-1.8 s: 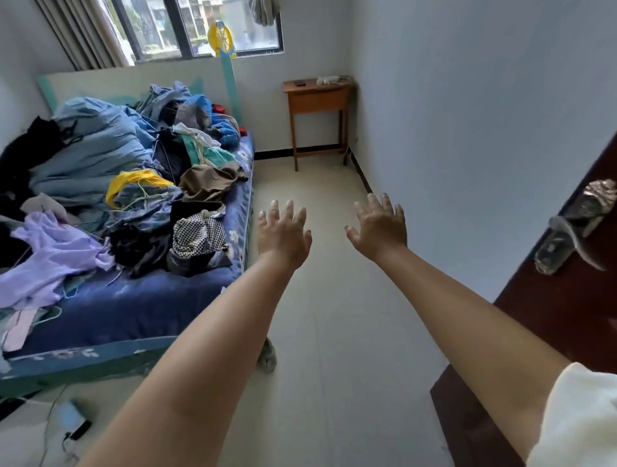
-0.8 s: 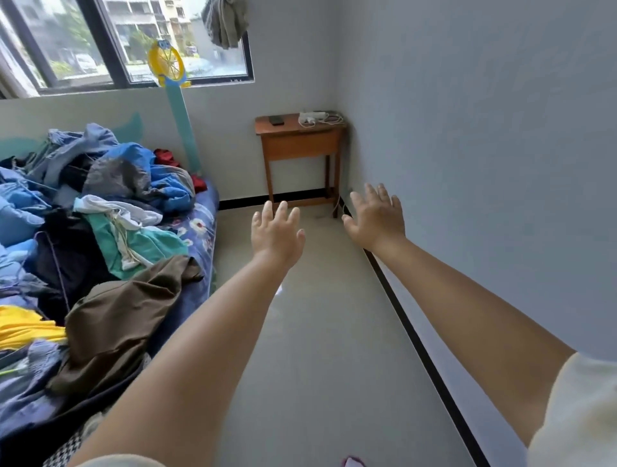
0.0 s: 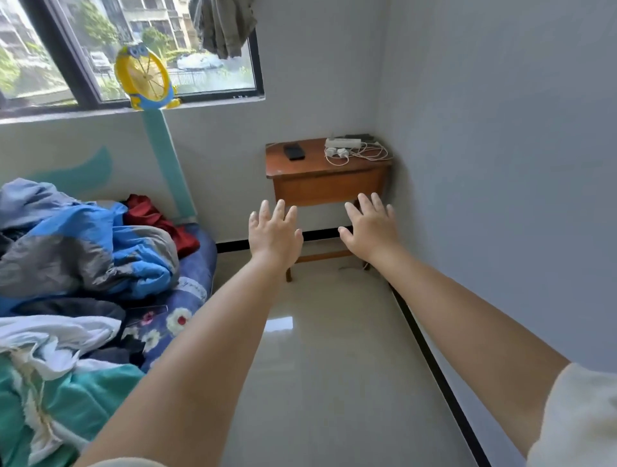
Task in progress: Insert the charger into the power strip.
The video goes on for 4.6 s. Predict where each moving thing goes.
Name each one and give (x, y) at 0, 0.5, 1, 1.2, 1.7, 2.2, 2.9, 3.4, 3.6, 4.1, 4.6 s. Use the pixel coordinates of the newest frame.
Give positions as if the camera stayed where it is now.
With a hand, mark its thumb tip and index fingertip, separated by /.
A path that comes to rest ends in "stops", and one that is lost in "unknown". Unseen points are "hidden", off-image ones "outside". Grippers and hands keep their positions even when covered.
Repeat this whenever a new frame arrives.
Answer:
left hand: (297, 226)/(290, 201) (310, 170)/(302, 160) (301, 154)/(295, 148) (302, 149)/(297, 143) (310, 150)/(306, 146) (306, 158)/(302, 154) (308, 155)/(302, 151) stops
right hand: (340, 226)/(347, 201) (332, 167)/(337, 155) (323, 152)/(327, 146) (328, 146)/(333, 140) (340, 148)/(345, 144) (340, 155)/(345, 152) (337, 158)/(344, 150) (336, 151)/(343, 147) (339, 157)/(343, 152) (337, 154)/(340, 150) (344, 158)/(349, 153)

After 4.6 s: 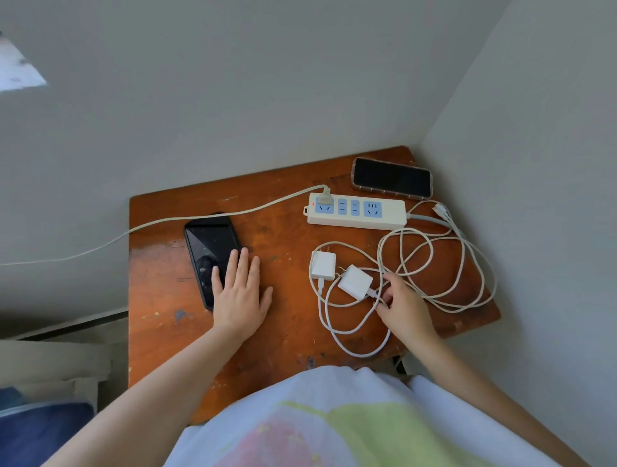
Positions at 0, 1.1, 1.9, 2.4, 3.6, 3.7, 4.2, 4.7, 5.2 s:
white charger adapter: (356, 282) (404, 309) (353, 203) (347, 197) (340, 199) stops
white charger adapter: (323, 265) (304, 237) stops
thick white charging cable: (364, 355) (366, 352) (388, 298) (376, 284) (374, 283) (376, 281) (371, 276) (373, 278) (368, 280)
thin white charging cable: (434, 265) (387, 268) (364, 269) stops
left hand: (273, 282)/(256, 252) (303, 277)/(303, 256) (260, 256)/(253, 237) (257, 253)/(237, 227) (248, 238)/(238, 241) (246, 238)/(237, 249) (246, 237)/(235, 252) (248, 238)/(235, 251) (259, 246)/(237, 222)
right hand: (372, 301)/(380, 271) (399, 323)/(400, 285) (351, 208)/(345, 184) (348, 202)/(346, 185) (369, 228)/(353, 201) (376, 231)/(355, 205) (368, 232)/(348, 205) (363, 229)/(348, 201) (360, 227)/(345, 200)

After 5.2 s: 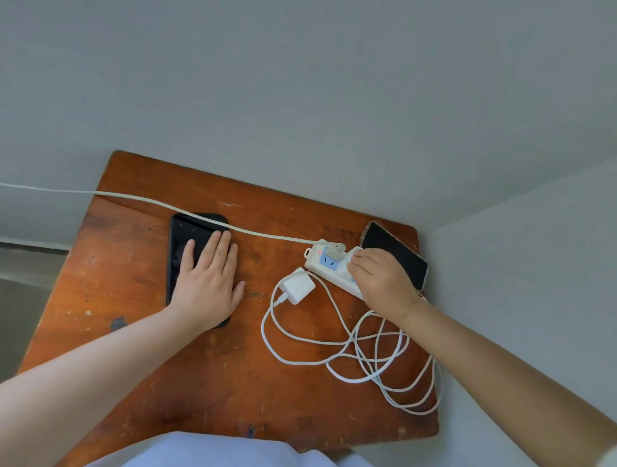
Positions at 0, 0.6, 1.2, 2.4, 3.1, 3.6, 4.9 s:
thick white charging cable: (357, 380) (357, 385) (357, 389) (356, 383) (353, 384) (350, 388) (331, 381)
left hand: (246, 277)/(232, 238) (252, 274)/(241, 232) (253, 274)/(246, 234) (252, 273)/(248, 235) (252, 274)/(247, 236) (251, 275)/(246, 237) (326, 395)/(329, 364)
right hand: (357, 302)/(356, 271) (360, 308)/(360, 274) (356, 309)/(359, 280) (349, 267)/(352, 235) (347, 267)/(350, 236) (346, 273)/(350, 239) (366, 401)/(365, 385)

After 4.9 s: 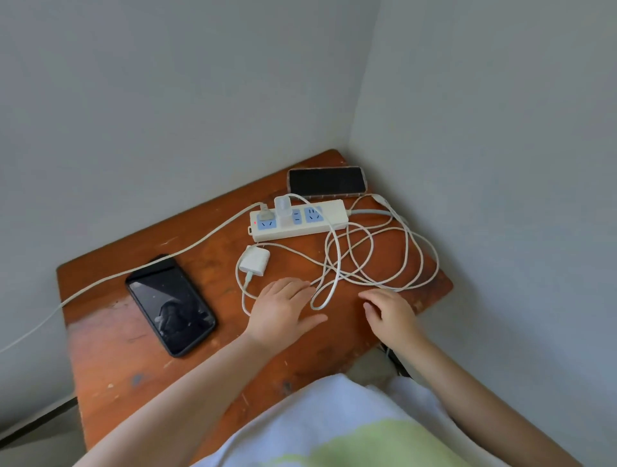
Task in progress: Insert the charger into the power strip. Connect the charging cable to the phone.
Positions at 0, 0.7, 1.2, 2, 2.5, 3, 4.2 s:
black smartphone: (171, 306) (171, 306) (171, 306) (171, 306) (171, 306) (171, 306) (181, 296)
thick white charging cable: (319, 307) (240, 323) (310, 301) (302, 338) (294, 306) (305, 339) (327, 342)
left hand: (321, 319)/(311, 296) (216, 301)/(202, 272) (292, 330)/(291, 294) (285, 338)/(291, 301) (235, 320)/(235, 305) (270, 348)/(274, 316) (163, 332)/(213, 296)
right hand: (365, 302)/(359, 293) (341, 308)/(324, 290) (328, 304)/(325, 305) (345, 328)/(348, 333) (367, 293)/(360, 290) (345, 281)/(355, 273) (240, 344)/(238, 327)

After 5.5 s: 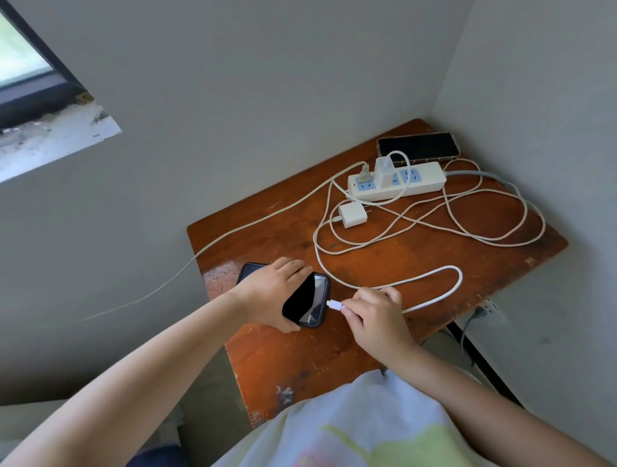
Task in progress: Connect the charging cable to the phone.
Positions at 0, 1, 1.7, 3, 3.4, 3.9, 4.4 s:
black smartphone: (287, 295) (291, 298) (286, 293) (252, 272) stops
thick white charging cable: (424, 276) (422, 274) (419, 277) (398, 325) stops
left hand: (305, 322)/(314, 263) (312, 323)/(321, 267) (304, 321)/(319, 266) (248, 305)/(287, 279) (335, 303)/(338, 271) (362, 255)/(342, 232) (347, 260)/(316, 247)
right hand: (347, 315)/(345, 310) (349, 321)/(348, 320) (337, 309)/(335, 307) (342, 294)/(332, 276) (382, 283)/(371, 272) (428, 244)/(419, 228) (369, 232)/(349, 210)

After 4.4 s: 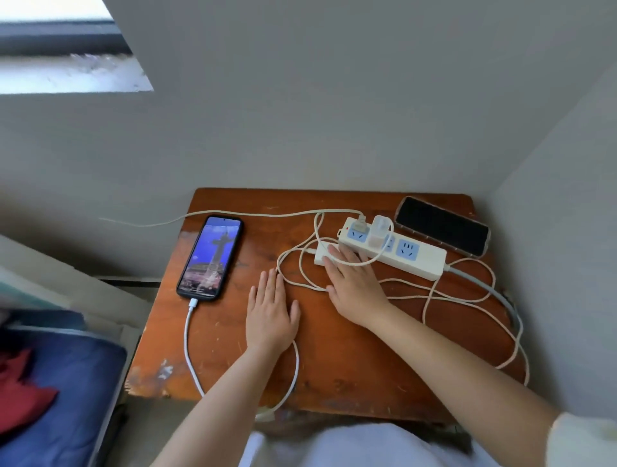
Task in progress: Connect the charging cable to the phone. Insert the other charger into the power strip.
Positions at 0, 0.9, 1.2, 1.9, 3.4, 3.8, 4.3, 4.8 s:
white charger adapter: (325, 253) (367, 310) (359, 309) (362, 310) (381, 314) (429, 257) (423, 234) (422, 240)
thin white charging cable: (429, 294) (430, 308) (426, 309) (385, 322) (373, 373) (424, 333) stops
left hand: (294, 294)/(275, 265) (297, 290)/(285, 268) (314, 309)/(309, 310) (346, 321)/(357, 291) (355, 305)/(359, 298) (348, 301)/(341, 268) stops
right hand: (327, 280)/(322, 249) (358, 315)/(346, 288) (365, 349)/(361, 324) (401, 331)/(398, 322) (378, 325)/(373, 290) (426, 273)/(430, 245) (428, 245)/(413, 220) (428, 229)/(414, 219)

